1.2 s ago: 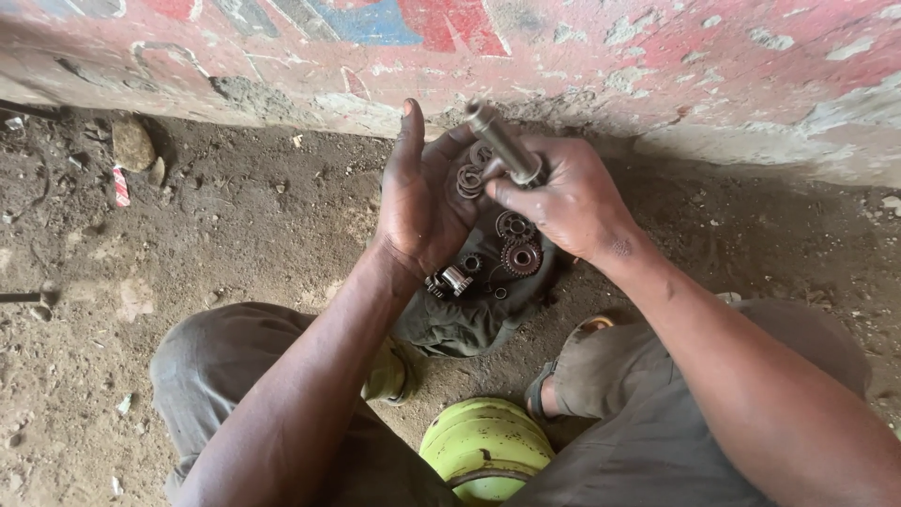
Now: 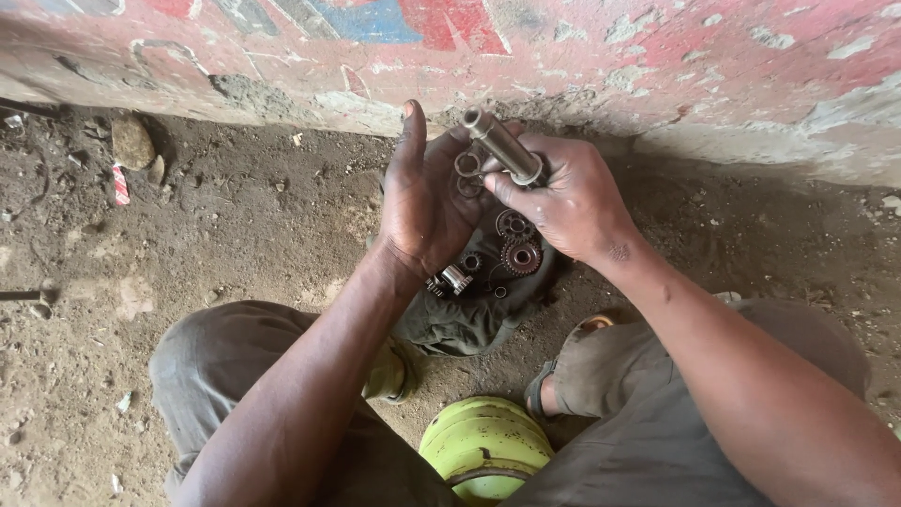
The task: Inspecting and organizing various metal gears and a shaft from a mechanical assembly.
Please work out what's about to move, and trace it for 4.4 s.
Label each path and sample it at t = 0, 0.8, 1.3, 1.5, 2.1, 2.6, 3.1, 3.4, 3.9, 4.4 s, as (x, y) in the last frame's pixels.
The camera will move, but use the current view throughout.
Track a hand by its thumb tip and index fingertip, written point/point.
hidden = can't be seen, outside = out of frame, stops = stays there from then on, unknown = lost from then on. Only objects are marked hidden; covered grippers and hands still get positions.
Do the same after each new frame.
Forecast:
splined steel shaft: (510, 152) (483, 168) (472, 183) (468, 196) (539, 112) (535, 118) (549, 114) (557, 107) (500, 134) (507, 142)
thin metal washer: (467, 165) hidden hidden hidden (489, 157) (485, 165) (497, 155) (491, 150) (452, 121) (455, 108)
bunch of small metal washers and clips: (470, 184) (475, 168) (478, 157) (480, 158) (478, 188) (481, 198) hidden hidden hidden hidden
left hand: (406, 116)/(494, 124) (423, 123)/(499, 140) (410, 114)/(489, 127) (413, 112)/(493, 127) (415, 112)/(493, 128) (439, 126)/(492, 146) (496, 158)/(496, 155) (483, 148)/(485, 151) (446, 115)/(440, 123) (444, 107)/(439, 119)
right hand: (495, 186)/(492, 179) (492, 192)/(484, 183) (481, 209)/(486, 207) (473, 208)/(482, 204) (500, 163)/(501, 163) (488, 167)/(493, 160) (506, 150)/(517, 149) (511, 136)/(529, 145) (492, 178)/(505, 187) (501, 183)/(520, 181)

